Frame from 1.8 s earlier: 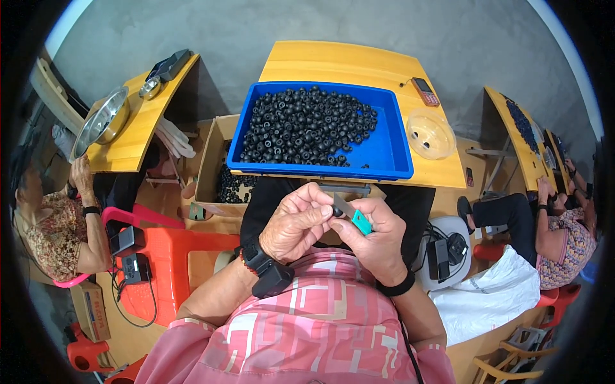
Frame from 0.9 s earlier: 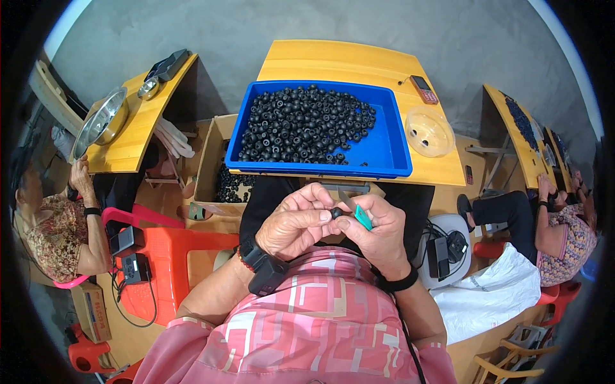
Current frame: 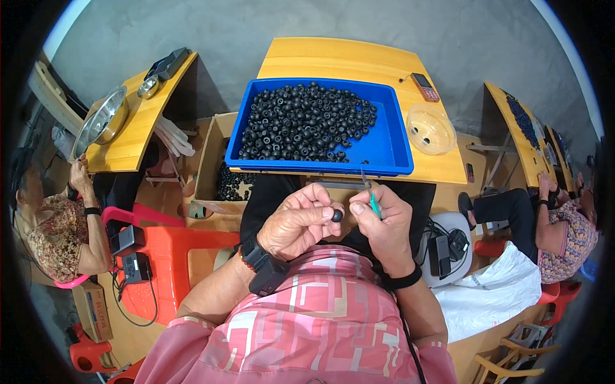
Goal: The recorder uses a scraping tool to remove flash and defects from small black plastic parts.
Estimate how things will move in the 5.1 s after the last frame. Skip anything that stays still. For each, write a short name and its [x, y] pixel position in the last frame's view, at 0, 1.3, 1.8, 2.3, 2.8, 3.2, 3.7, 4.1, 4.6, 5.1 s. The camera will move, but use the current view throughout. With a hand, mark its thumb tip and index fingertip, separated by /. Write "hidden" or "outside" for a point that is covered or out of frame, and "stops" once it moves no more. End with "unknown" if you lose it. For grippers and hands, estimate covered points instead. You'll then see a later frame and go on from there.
scraper blade with teal handle: [371, 197] [368, 193] [364, 196] [364, 194] [362, 196] [362, 195] [361, 195] [357, 193] [341, 215] [341, 214]
small black plastic part: [336, 215] [190, 137] hidden hidden hidden hidden hidden hidden hidden hidden
small black plastic part: hidden hidden hidden hidden hidden hidden [262, 142] [311, 185] [318, 195] [316, 195]
left hand: [326, 211]/[325, 204] [191, 138]/[184, 136] [261, 153]/[269, 149] [261, 153]/[267, 152] [270, 159]/[270, 154] [273, 164]/[271, 156] [265, 144]/[263, 139] [298, 179]/[305, 179] [303, 190]/[313, 187] [303, 189]/[308, 188]
right hand: [352, 206]/[354, 207] [353, 202]/[352, 205] [350, 203]/[350, 208] [348, 202]/[350, 206] [346, 204]/[348, 208] [347, 204]/[349, 208] [346, 204]/[348, 208] [357, 207]/[350, 205] [337, 223]/[336, 215] [336, 222]/[336, 212]

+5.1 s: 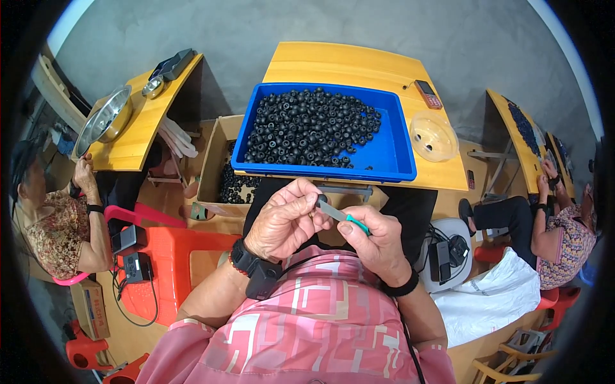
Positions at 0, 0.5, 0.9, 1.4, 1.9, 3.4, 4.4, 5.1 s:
scraper blade with teal handle: [345, 218] [346, 213] [363, 210] [340, 238] [358, 215] [344, 222] [345, 219] [354, 222]
small black plastic part: [321, 200] [321, 203] [329, 207] [339, 213] [342, 213] [329, 209] [326, 209] [336, 217]
left hand: [309, 193]/[313, 193] [308, 195]/[312, 193] [317, 201]/[318, 204] [327, 210]/[326, 211] [329, 210]/[326, 211] [309, 208]/[318, 203] [315, 208]/[314, 204] [322, 210]/[322, 207]
right hand: [340, 226]/[340, 216] [340, 223]/[341, 214] [346, 216]/[350, 199] [344, 234]/[343, 220] [339, 224]/[348, 210] [341, 231]/[342, 221] [344, 227]/[345, 220] [342, 229]/[346, 209]

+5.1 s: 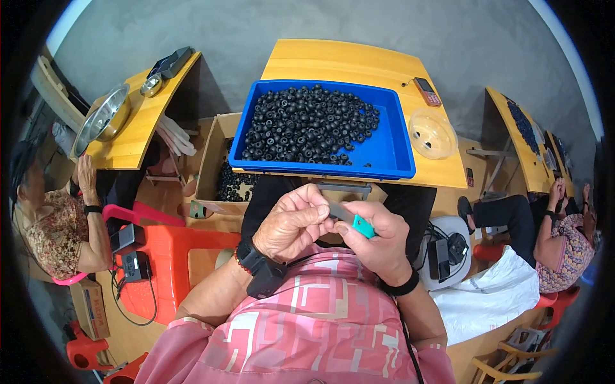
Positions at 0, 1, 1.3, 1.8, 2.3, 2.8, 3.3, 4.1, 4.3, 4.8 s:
scraper blade with teal handle: [352, 220] [362, 212] [365, 210] [362, 210] [360, 211] [364, 207] [400, 185] [400, 185] [395, 187] [378, 195]
small black plastic part: [333, 215] [269, 156] hidden hidden hidden hidden hidden hidden hidden hidden
left hand: [320, 208]/[320, 205] [259, 160]/[258, 161] [204, 142]/[195, 138] [284, 156]/[281, 151] [277, 142]/[274, 146] [268, 145]/[269, 143] [272, 148]/[274, 143] [292, 156]/[284, 152] [289, 151]/[284, 148] [304, 161]/[307, 151]
right hand: [340, 227]/[344, 207] [345, 217]/[351, 207] [347, 211]/[358, 208] [347, 213]/[353, 208] [344, 214]/[352, 208] [347, 208]/[353, 205] [381, 189]/[380, 191] [380, 189]/[377, 191] [376, 190]/[373, 193] [359, 202]/[359, 196]

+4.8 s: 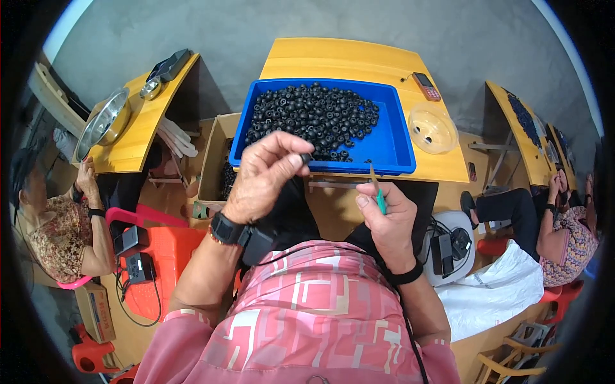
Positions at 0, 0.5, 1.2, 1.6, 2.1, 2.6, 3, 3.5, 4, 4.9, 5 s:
scraper blade with teal handle: [378, 190] [361, 208] [365, 199] [370, 197] [345, 213] [344, 212] [343, 214] [359, 194] [349, 219] [345, 211] [344, 211]
small black plastic part: [306, 158] [346, 206] [339, 212] [337, 209] [332, 201] [331, 202] [329, 203] [327, 204] [334, 205] stops
left hand: [302, 158]/[305, 148] [335, 204]/[339, 194] [331, 203]/[332, 204] [326, 201]/[328, 203] [318, 197]/[322, 194] [318, 198]/[323, 195] [317, 198]/[320, 195] [318, 197]/[320, 197] [325, 200]/[326, 200] [317, 199]/[323, 194] [316, 201]/[324, 193]
right hand: [359, 197]/[359, 192] [340, 219]/[343, 201] [348, 209]/[345, 206] [349, 210]/[346, 203] [340, 223]/[344, 215] [338, 222]/[343, 215] [336, 224]/[342, 218] [355, 203]/[354, 202] [338, 221]/[342, 202] [341, 219]/[346, 210] [339, 220]/[344, 213]

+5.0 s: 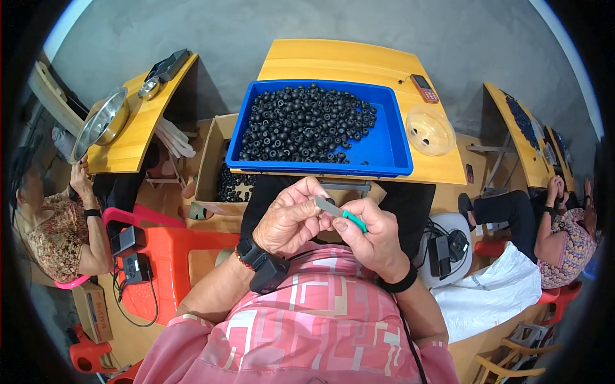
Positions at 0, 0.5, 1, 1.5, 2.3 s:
scraper blade with teal handle: [341, 213] [341, 214] [356, 197] [368, 182] [369, 175]
small black plastic part: [330, 203] [328, 205] [321, 204] [210, 141] hidden
left hand: [313, 203]/[321, 195] [313, 205]/[320, 199] [312, 197]/[319, 196] [199, 143]/[201, 138] [289, 144]/[304, 134]
right hand: [337, 222]/[342, 215] [336, 223]/[341, 216] [353, 205]/[358, 202] [368, 192]/[366, 192] [369, 194]/[372, 184]

